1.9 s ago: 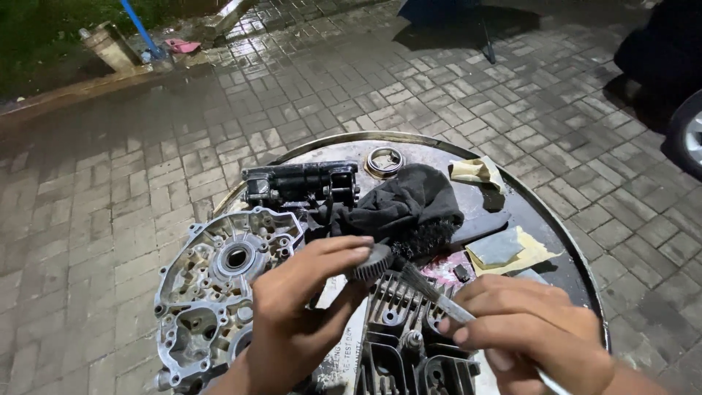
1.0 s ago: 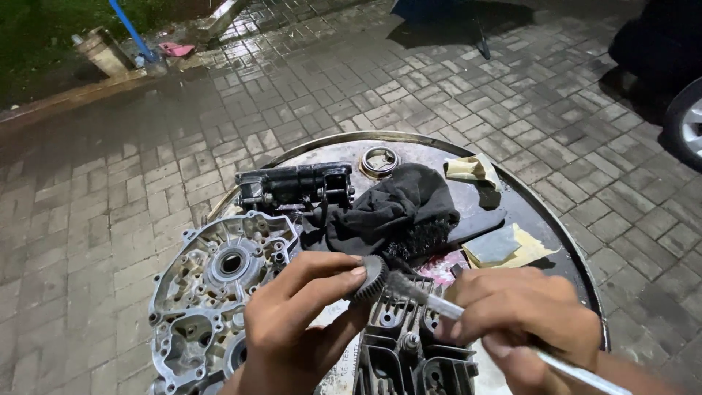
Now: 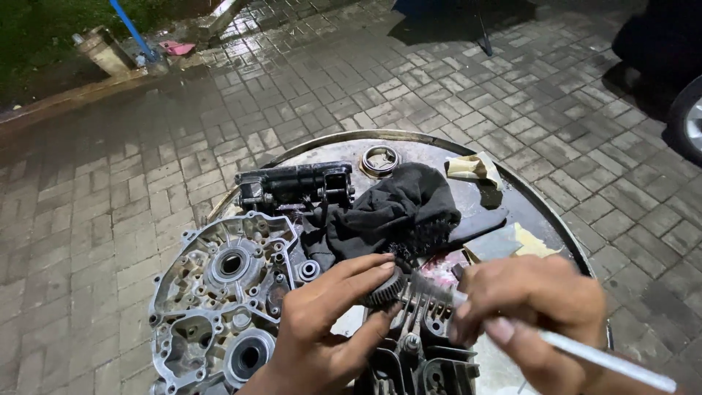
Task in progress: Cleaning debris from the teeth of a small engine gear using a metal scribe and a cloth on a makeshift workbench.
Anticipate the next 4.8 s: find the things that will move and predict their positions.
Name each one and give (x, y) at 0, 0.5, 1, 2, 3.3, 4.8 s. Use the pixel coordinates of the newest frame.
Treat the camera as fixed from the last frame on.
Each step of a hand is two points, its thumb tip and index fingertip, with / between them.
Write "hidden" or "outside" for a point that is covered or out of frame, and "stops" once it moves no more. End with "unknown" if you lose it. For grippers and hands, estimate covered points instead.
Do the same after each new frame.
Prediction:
small metal gear: (384, 286) (379, 285) (371, 277) (379, 287) (378, 297) (389, 308)
thin metal-handled wire brush: (537, 335) (502, 342) (463, 336) (488, 338) (477, 340) (479, 352)
left hand: (389, 310)/(389, 266) (384, 312)/(382, 266) (370, 304)/(373, 261) (377, 307)/(379, 271) (384, 313)/(380, 280) (392, 333)/(385, 297)
right hand: (487, 320)/(459, 316) (474, 345)/(427, 326) (458, 343)/(433, 337) (476, 334)/(465, 347) (472, 347)/(431, 340) (480, 373)/(447, 362)

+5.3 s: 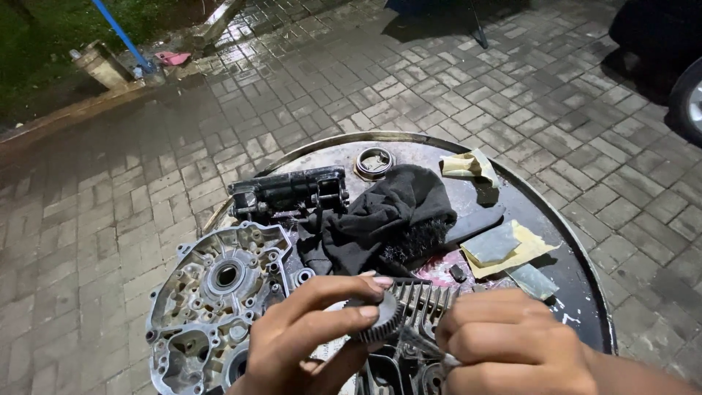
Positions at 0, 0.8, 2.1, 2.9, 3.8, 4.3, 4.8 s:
small metal gear: (380, 316) (374, 315) (395, 316) (388, 324) (394, 322) (389, 315) (388, 331)
thin metal-handled wire brush: (461, 368) (451, 365) (518, 361) (537, 375) (515, 372) (500, 381) (502, 375)
left hand: (376, 336)/(371, 311) (368, 340)/(367, 307) (384, 343)/(390, 318) (378, 349)/(384, 320) (372, 352)/(393, 326) (373, 337)/(382, 314) (387, 356)/(379, 320)
right hand: (465, 390)/(457, 383) (452, 385)/(420, 369) (422, 334)/(463, 342) (418, 342)/(441, 337) (421, 358)/(434, 351) (406, 354)/(422, 362) (420, 357)/(434, 355)

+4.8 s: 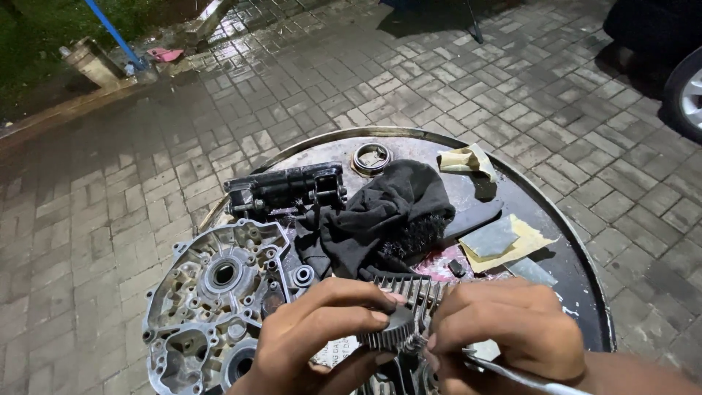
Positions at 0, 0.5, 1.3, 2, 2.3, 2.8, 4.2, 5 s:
small metal gear: (389, 328) (395, 326) (399, 322) (390, 301) (391, 309) (395, 307) (395, 324) (387, 304)
thin metal-handled wire brush: (505, 371) (484, 368) (510, 364) (506, 361) (504, 370) (549, 366) (555, 370) (503, 367)
left hand: (388, 353)/(380, 317) (384, 342)/(385, 321) (387, 342)/(389, 316) (394, 327)/(395, 315) (391, 332)/(394, 316) (385, 330)/(389, 312) (393, 346)/(382, 319) (380, 325)/(377, 295)
right hand: (422, 354)/(435, 352) (410, 350)/(422, 344) (432, 339)/(445, 347) (422, 335)/(433, 337) (417, 330)/(424, 337) (429, 330)/(432, 335) (435, 351)/(444, 350) (405, 334)/(417, 342)

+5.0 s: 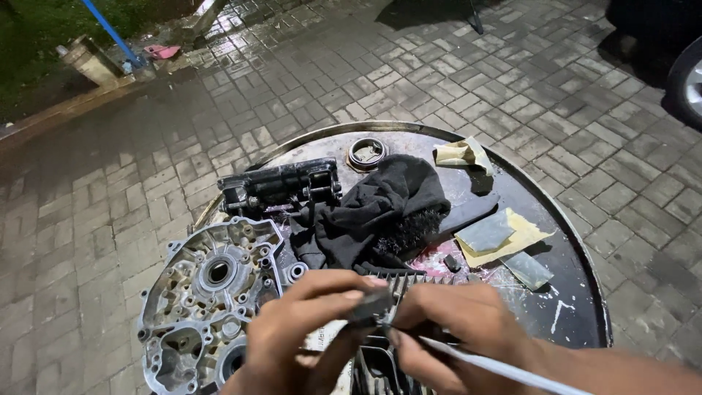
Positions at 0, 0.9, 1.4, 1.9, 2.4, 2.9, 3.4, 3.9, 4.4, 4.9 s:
small metal gear: (371, 304) (381, 334) (384, 323) (363, 314) (373, 309) (382, 314) (364, 295) (377, 309) (371, 322) (371, 332)
thin metal-handled wire brush: (488, 364) (536, 371) (489, 362) (456, 379) (516, 376) (462, 377) outside (492, 392) (484, 348) (464, 350)
left hand: (364, 324)/(359, 296) (370, 337)/(362, 323) (374, 341)/(373, 324) (361, 324)/(344, 316) (361, 320)/(370, 300) (362, 333)/(379, 307) (355, 309)/(356, 285) (365, 331)/(371, 303) (373, 338)/(364, 316) (379, 343)/(382, 317)
right hand: (390, 333)/(403, 341) (423, 353)/(435, 334) (418, 343)/(441, 345) (381, 346)/(396, 345) (425, 337)/(435, 327) (407, 340)/(427, 339) (408, 344)/(411, 354) (406, 335)/(410, 340) (410, 309)/(395, 292) (401, 337)/(393, 305)

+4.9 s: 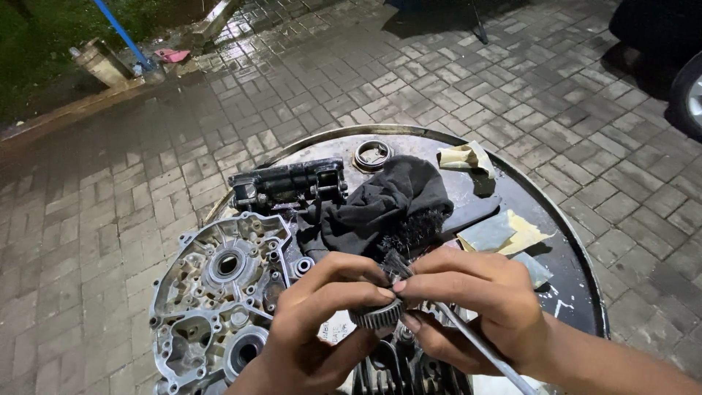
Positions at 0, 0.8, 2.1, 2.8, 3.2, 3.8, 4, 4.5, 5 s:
small metal gear: (377, 309) (377, 283) (379, 283) (379, 276) (378, 266) (376, 269) (378, 269) (377, 268) (370, 275)
thin metal-handled wire brush: (464, 328) (457, 344) (515, 326) (527, 311) (521, 302) (514, 338) (507, 340) (484, 339) (432, 347)
left hand: (385, 319)/(389, 294) (359, 299)/(377, 275) (371, 295)/(381, 268) (362, 289)/(380, 267) (377, 374)/(382, 265) (361, 289)/(377, 265) (363, 297)/(378, 266) (386, 361)/(380, 268) (354, 314)/(372, 272)
right hand: (406, 316)/(399, 286) (423, 329)/(416, 320) (417, 295)/(420, 290) (408, 293)/(415, 298) (404, 288)/(412, 295) (400, 294)/(403, 301) (406, 288)/(406, 292) (406, 287)/(402, 289) (397, 302)/(403, 288)

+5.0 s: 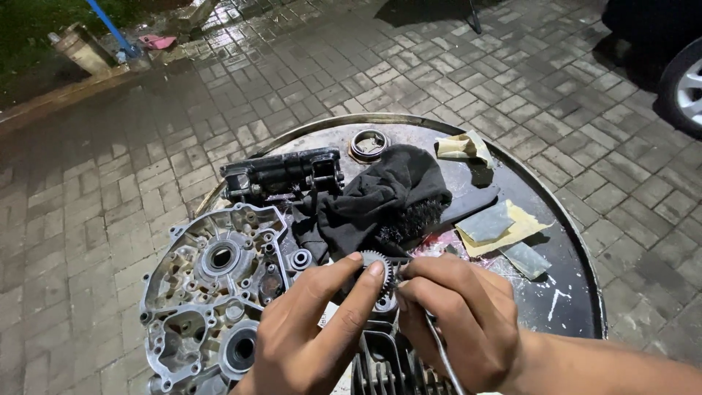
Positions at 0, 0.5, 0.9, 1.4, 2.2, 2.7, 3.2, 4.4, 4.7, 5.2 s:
small metal gear: (375, 272) (363, 270) (366, 272) (382, 291) (386, 296) (380, 290) (377, 288) (378, 295) (376, 285) (378, 287)
thin metal-handled wire brush: (439, 346) (431, 344) (464, 334) (543, 308) (542, 304) (533, 316) (442, 338) (536, 321) (524, 303) (528, 311)
left hand: (359, 313)/(376, 269) (368, 356)/(368, 266) (367, 286)/(366, 258) (372, 300)/(382, 276) (384, 313)/(383, 292) (380, 314)/(375, 293) (372, 300)/(374, 294) (377, 311)/(367, 294) (372, 302)/(366, 289) (371, 300)/(371, 286)
right hand: (402, 300)/(409, 284) (395, 294)/(400, 282) (417, 288)/(415, 285) (423, 293)/(430, 302) (417, 303)/(424, 311) (412, 301)/(418, 311) (404, 312)/(410, 302) (413, 307)/(414, 313) (408, 302)/(415, 311) (408, 310)/(425, 296)

